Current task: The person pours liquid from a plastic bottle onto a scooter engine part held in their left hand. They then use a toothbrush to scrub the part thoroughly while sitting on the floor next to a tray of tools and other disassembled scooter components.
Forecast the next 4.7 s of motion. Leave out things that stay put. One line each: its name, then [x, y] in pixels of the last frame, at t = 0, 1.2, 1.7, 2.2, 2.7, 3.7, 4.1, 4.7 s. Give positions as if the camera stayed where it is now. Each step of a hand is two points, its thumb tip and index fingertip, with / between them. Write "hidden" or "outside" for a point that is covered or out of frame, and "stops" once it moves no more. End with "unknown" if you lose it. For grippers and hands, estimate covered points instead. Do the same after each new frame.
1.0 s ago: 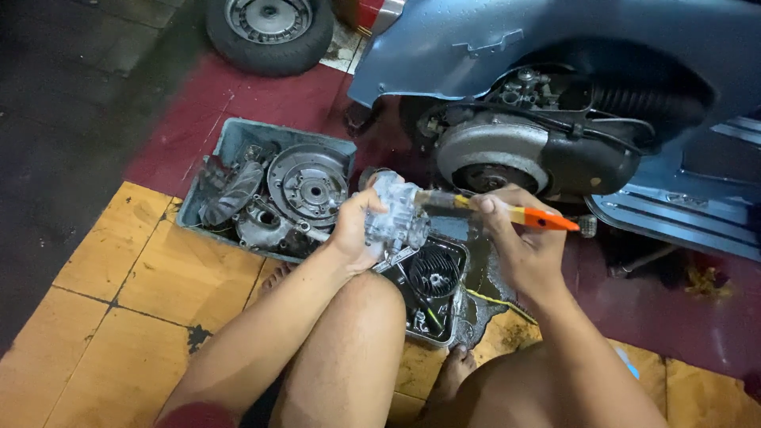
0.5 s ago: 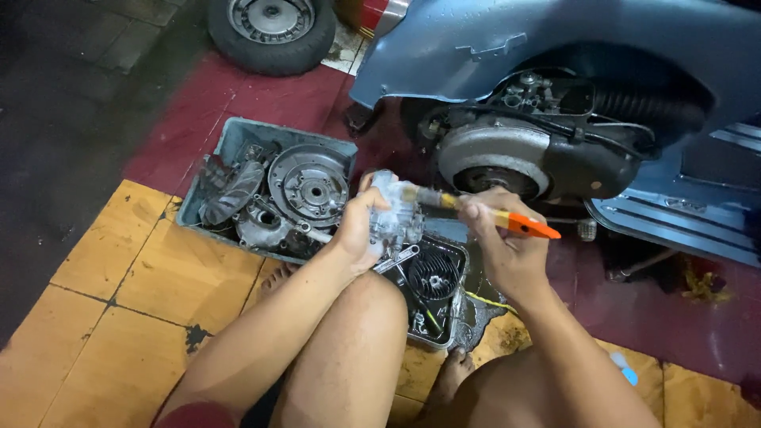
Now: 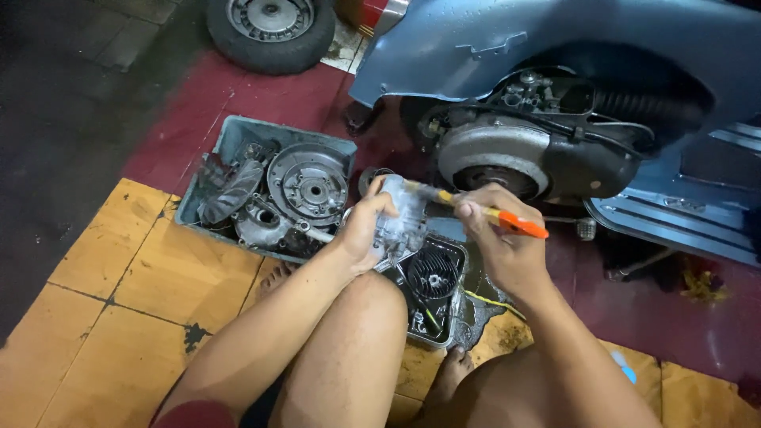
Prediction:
orange and yellow handled brush: [478, 209] [484, 217] [484, 219] [469, 233] [470, 229] [457, 193] [465, 196] [504, 199]
left hand: [399, 213]/[406, 183] [395, 211]/[399, 177] [388, 194]/[400, 192] [387, 192]/[396, 196] [386, 195]/[400, 193] [400, 179]/[423, 186] [399, 162]/[435, 193] [384, 176]/[402, 187]
right hand: [461, 206]/[455, 212] [470, 211]/[467, 228] [469, 210]/[464, 226] [447, 231]/[448, 244] [456, 225]/[453, 235] [399, 226]/[435, 207] [417, 208]/[453, 210] [462, 205]/[476, 216]

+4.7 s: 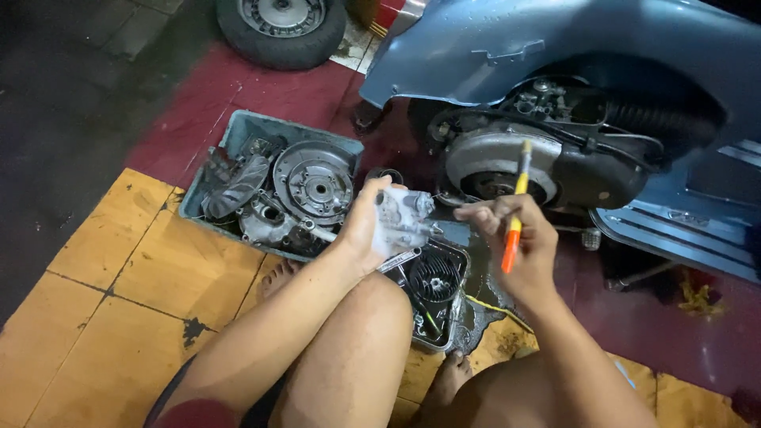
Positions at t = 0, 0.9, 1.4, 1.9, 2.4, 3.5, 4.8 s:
orange and yellow handled brush: [518, 207] [499, 239] [491, 255] [494, 246] [498, 240] [490, 242] [483, 243]
left hand: [395, 178]/[413, 189] [416, 175]/[419, 198] [404, 175]/[411, 195] [401, 174]/[413, 195] [413, 184]/[413, 202] [391, 171]/[414, 191] [383, 169]/[403, 188]
right hand: [475, 211]/[489, 223] [488, 222]/[470, 240] [474, 239]/[479, 269] [484, 229]/[473, 246] [488, 221]/[477, 249] [479, 227]/[466, 239] [471, 222]/[472, 255]

